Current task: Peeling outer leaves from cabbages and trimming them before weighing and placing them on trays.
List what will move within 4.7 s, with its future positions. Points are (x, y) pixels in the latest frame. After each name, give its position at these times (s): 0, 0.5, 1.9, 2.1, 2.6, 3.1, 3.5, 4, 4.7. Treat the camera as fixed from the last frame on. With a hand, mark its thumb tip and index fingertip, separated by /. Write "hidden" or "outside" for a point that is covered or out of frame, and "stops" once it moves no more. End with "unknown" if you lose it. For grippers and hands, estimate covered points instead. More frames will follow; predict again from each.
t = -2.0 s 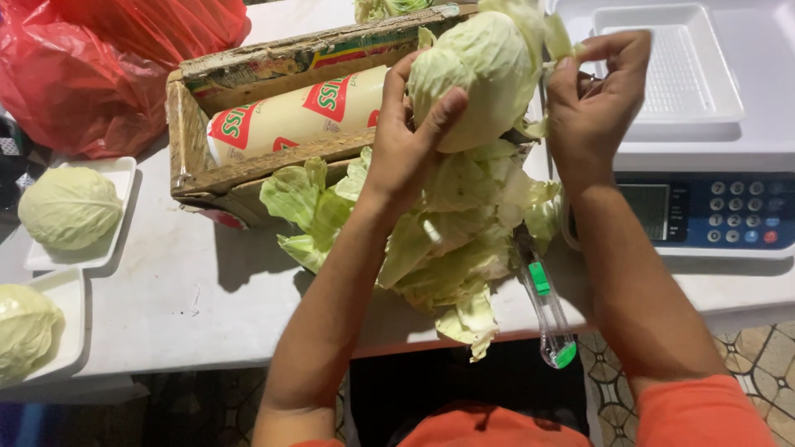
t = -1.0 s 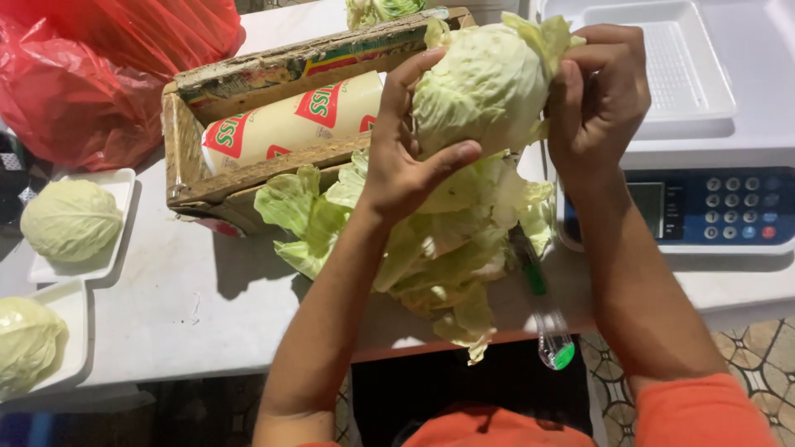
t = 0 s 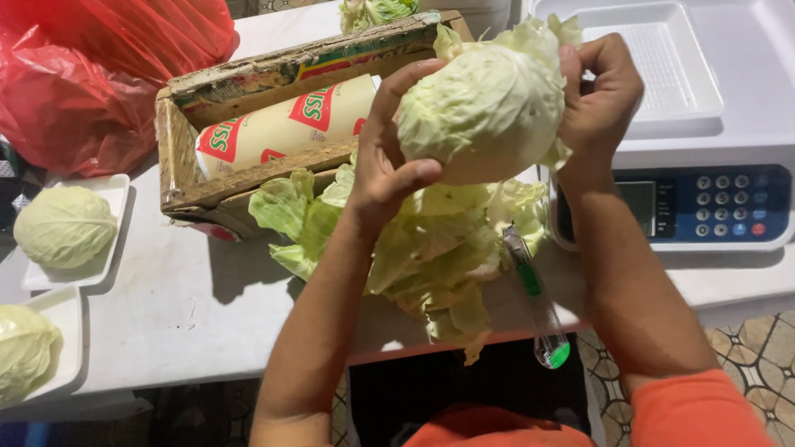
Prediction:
pale green cabbage head: (482, 112) (447, 82) (445, 82) (437, 81) (472, 96) (457, 93) (419, 104) (428, 111) (400, 100)
large pale cabbage leaf: hidden hidden (544, 107) (541, 115) (548, 115) (551, 59) (534, 92) (535, 137) (548, 94)
left hand: (437, 168)/(435, 66) (412, 103)/(404, 62) (396, 102)/(399, 60) (375, 100)/(398, 69) (424, 132)/(417, 63) (502, 190)/(345, 66) (482, 156)/(331, 51) (452, 152)/(380, 44) (322, 89)/(401, 52)
right hand: (570, 45)/(576, 85) (512, 89)/(503, 63) (495, 106)/(520, 39) (505, 101)/(502, 63) (533, 70)/(506, 60) (547, 97)/(544, 64) (504, 127)/(523, 49) (508, 114)/(507, 78) (523, 90)/(511, 66)

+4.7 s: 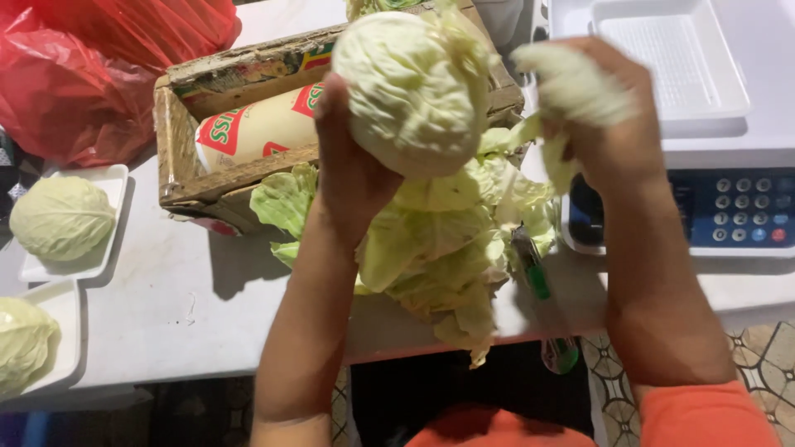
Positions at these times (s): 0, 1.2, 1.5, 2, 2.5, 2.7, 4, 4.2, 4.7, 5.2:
pale green cabbage head: (410, 93) (418, 68) (432, 80) (471, 68) (536, 48) (531, 46) (553, 39) (552, 40) (568, 41) (564, 49)
large pale cabbage leaf: (569, 89) (473, 188) stops
left hand: (328, 80)/(412, 42) (370, 97)/(362, 41) (415, 107)/(374, 47) (427, 129)/(389, 84) (472, 205)/(462, 168) (470, 204)/(459, 177) (562, 79)/outside (523, 84)/outside (495, 60)/(486, 57) (443, 14)/outside
right hand: (539, 83)/(528, 58) (451, 198)/(455, 158) (465, 162)/(524, 36) (498, 138)/(531, 26) (653, 57)/outside (524, 112)/(617, 43) (577, 110)/outside (579, 116)/outside (589, 114)/outside (604, 111)/(618, 7)

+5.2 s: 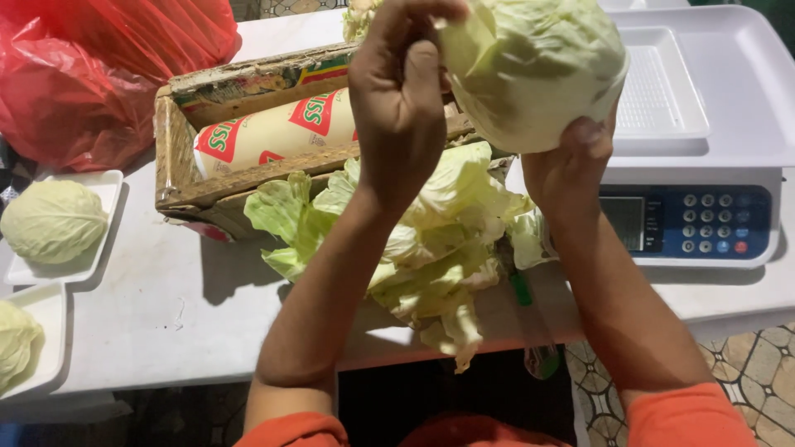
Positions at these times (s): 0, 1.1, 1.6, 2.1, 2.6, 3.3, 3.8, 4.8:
pale green cabbage head: (539, 72) (546, 84) (550, 80) (532, 95) (547, 92) (545, 78) (532, 74) (538, 69)
crumpled cabbage leaf: (457, 43) hidden (462, 84) (463, 72) (457, 68) (472, 88) (475, 107) (510, 138)
left hand: (431, 38)/(444, 1) (521, 74)/(510, 74) (443, 19)/(450, 22) (493, 68)/(501, 36) (436, 68)/(463, 18) (514, 111)/(495, 7) (510, 99)/(513, 62) (507, 102)/(500, 120)
right hand: (575, 127)/(585, 37) (573, 153)/(587, 30) (590, 134)/(597, 25) (560, 170)/(584, 45) (618, 122)/(576, 64) (637, 66)/(549, 20) (620, 58)/(536, 12) (632, 45)/(538, 8)

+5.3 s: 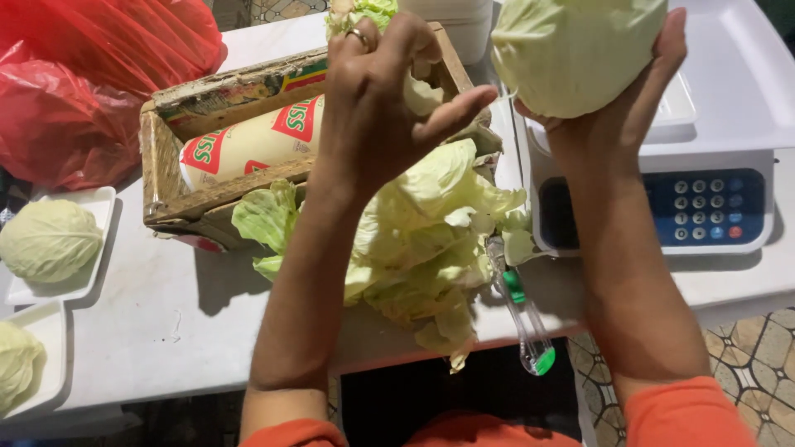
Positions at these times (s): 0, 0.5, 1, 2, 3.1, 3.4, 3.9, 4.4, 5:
pale green cabbage head: (578, 43) (556, 60) (544, 63) (491, 84) (543, 80) (575, 43) (531, 52) (522, 53) (485, 60)
crumpled cabbage leaf: (422, 94) (468, 64) (437, 75) (422, 71) (415, 66) (461, 140) (473, 131) (460, 169) (460, 169)
left hand: (498, 105)/(429, 66) (493, 73)/(462, 50) (460, 91)/(451, 45) (421, 103)/(457, 46) (444, 57)/(457, 80) (480, 168)/(476, 160) (481, 155)/(474, 131) (487, 86)/(437, 5) (485, 76)/(463, 1)
right hand: (672, 29)/outside (641, 68)/(582, 8) (640, 68)/(560, 15) (446, 146)/(557, 22) (615, 89)/outside (665, 44)/outside (512, 93)/(604, 4) (504, 111)/outside (532, 100)/outside

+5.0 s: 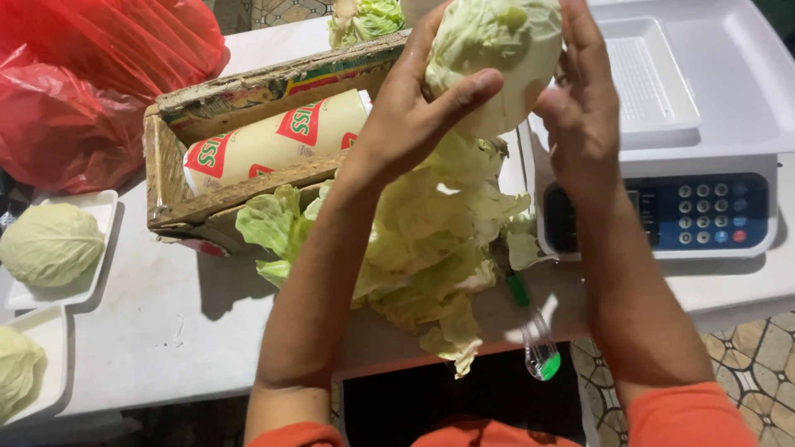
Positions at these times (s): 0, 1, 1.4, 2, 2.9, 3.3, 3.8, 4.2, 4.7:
pale green cabbage head: (494, 62) (497, 65) (527, 69) (514, 72) (526, 75) (510, 66) stops
left hand: (495, 78)/(473, 3) (475, 57)/(473, 18) (535, 123)/(503, 11) (527, 119)/(494, 11) (525, 109)/(496, 16) (519, 94)/(478, 5) (511, 111)/(477, 5) (523, 118)/(482, 10) (527, 123)/(489, 12)
right hand: (542, 102)/(570, 0) (657, 30)/(665, 32) (559, 119)/(591, 4) (573, 77)/(578, 61) (642, 64)/(651, 44) (584, 72)/(585, 85) (565, 81)/(580, 46) (576, 62)/(569, 70) (583, 68)/(581, 49)

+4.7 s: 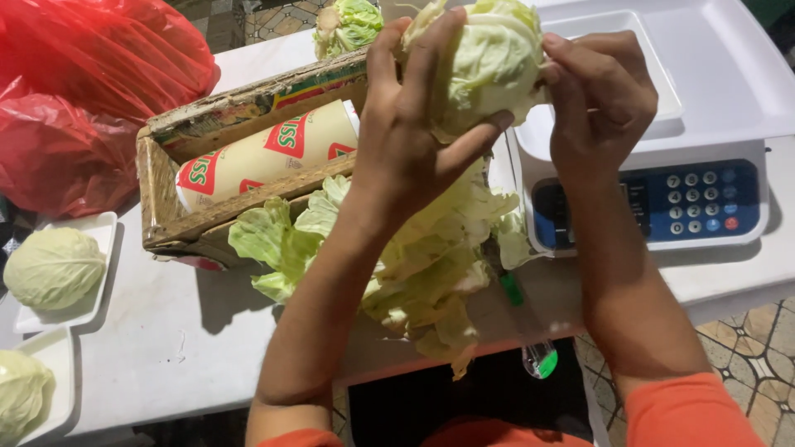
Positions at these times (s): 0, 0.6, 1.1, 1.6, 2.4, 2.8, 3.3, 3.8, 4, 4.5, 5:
pale green cabbage head: (478, 68) (499, 77) (477, 69) (464, 64) (468, 57) (498, 74) (492, 85) (474, 94) (479, 111) (478, 118) (462, 88)
torn cabbage leaf piece: hidden (574, 49) (551, 28) (552, 31) (552, 29) (593, 30) (588, 21) (586, 63) (595, 46) (573, 47) (547, 66)
left hand: (504, 120)/(454, 15) (514, 125)/(470, 21) (492, 101)/(441, 16) (481, 92)/(432, 14) (489, 91)/(424, 6) (504, 98)/(462, 24) (484, 143)/(461, 42) (445, 144)/(454, 45) (449, 156)/(480, 65) (453, 161)/(488, 72) (445, 128)/(447, 31)
right hand: (553, 63)/(549, 45) (623, 27)/(612, 48) (550, 92)/(545, 48) (540, 66)/(550, 59) (529, 71)/(548, 60) (596, 68)/(579, 68) (578, 52)/(599, 5) (584, 45)/(590, 31) (593, 78)/(571, 32) (577, 38)/(566, 55) (506, 110)/(522, 37)

